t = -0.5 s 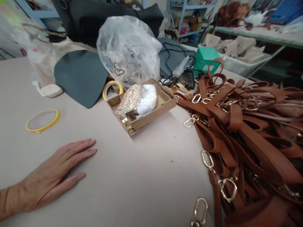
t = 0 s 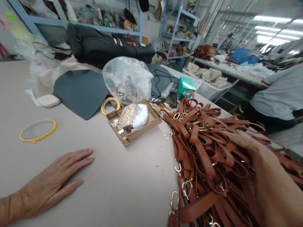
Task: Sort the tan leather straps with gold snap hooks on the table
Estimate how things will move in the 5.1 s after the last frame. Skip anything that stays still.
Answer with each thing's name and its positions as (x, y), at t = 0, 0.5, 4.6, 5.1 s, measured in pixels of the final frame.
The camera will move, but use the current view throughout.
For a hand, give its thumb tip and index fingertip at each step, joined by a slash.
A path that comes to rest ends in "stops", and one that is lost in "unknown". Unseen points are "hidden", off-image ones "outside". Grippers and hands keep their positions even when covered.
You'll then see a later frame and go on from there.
large pile of tan leather straps: hidden hidden outside (14, 193)
left hand: (78, 179)/(95, 160) (80, 180)/(93, 161) (50, 165)/(67, 153) (26, 135)/(41, 128)

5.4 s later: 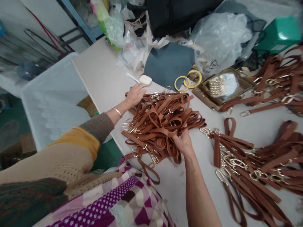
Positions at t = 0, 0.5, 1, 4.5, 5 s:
large pile of tan leather straps: (160, 126) (147, 115) stops
bunch of tan leather straps: (279, 79) (279, 79) (279, 79) (273, 97) (260, 127)
left hand: (146, 93)/(145, 87) (208, 162)/(226, 159) (271, 158)/(271, 146) unknown
right hand: (167, 131)/(179, 119) (242, 165)/(243, 156) outside (258, 85)/(266, 83) (266, 101)/(266, 103)

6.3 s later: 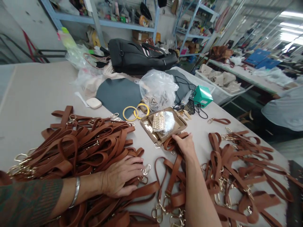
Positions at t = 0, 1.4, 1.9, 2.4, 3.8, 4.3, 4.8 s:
large pile of tan leather straps: (83, 148) (83, 148) (83, 148) (83, 148) (87, 189) (79, 182) (63, 167)
bunch of tan leather straps: (227, 173) hidden hidden hidden hidden outside outside

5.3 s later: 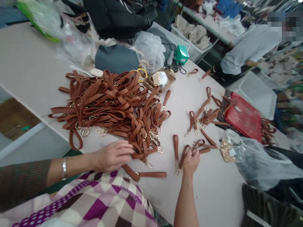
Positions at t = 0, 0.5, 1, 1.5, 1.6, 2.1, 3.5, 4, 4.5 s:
large pile of tan leather straps: (114, 107) (108, 109) (123, 99) stops
small bunch of tan wrist straps: (196, 125) (196, 125) (194, 131) (183, 125) (177, 128) (190, 114) hidden hidden hidden
left hand: (123, 161)/(130, 162) (140, 168)/(138, 172) unknown
right hand: (188, 149)/(193, 146) (151, 137)/(154, 130) (208, 136)/(213, 141) (184, 124)/(183, 122) (176, 131)/(173, 127) (207, 118)/(213, 119) (216, 95)/(224, 94) unknown

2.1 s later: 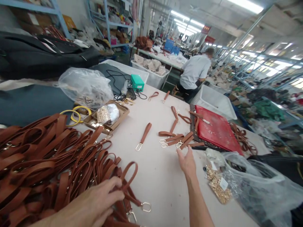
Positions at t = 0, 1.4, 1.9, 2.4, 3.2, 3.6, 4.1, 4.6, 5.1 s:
tan wrist strap with gold hook: (153, 95) (153, 95) (153, 95) (153, 95) (153, 95) (154, 95) (159, 96) (144, 104) (137, 135)
tan wrist strap with gold hook: (166, 96) (166, 96) (166, 96) (166, 96) (166, 96) (166, 96) (167, 96) (151, 101) hidden
left hand: (110, 199)/(125, 195) (134, 136)/(138, 130) (136, 136)/(139, 130) (135, 136)/(137, 130) (133, 135)/(137, 128) (135, 136)/(137, 130) (135, 136)/(137, 130) (131, 134)/(136, 127) (140, 134)/(139, 130)
right hand: (178, 150)/(187, 147) (183, 113)/(189, 110) unknown

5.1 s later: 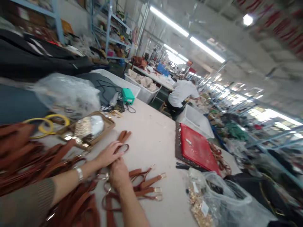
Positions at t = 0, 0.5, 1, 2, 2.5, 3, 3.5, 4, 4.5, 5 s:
large pile of tan leather straps: (36, 164) (36, 164) (36, 164) outside outside outside outside outside outside outside
small bunch of tan wrist straps: (128, 192) outside outside (102, 223) outside outside outside hidden hidden hidden
left hand: (124, 149)/(125, 144) outside/(114, 226) outside unknown
right hand: (112, 163)/(110, 155) (131, 223)/(133, 218) (108, 216)/(113, 196) unknown

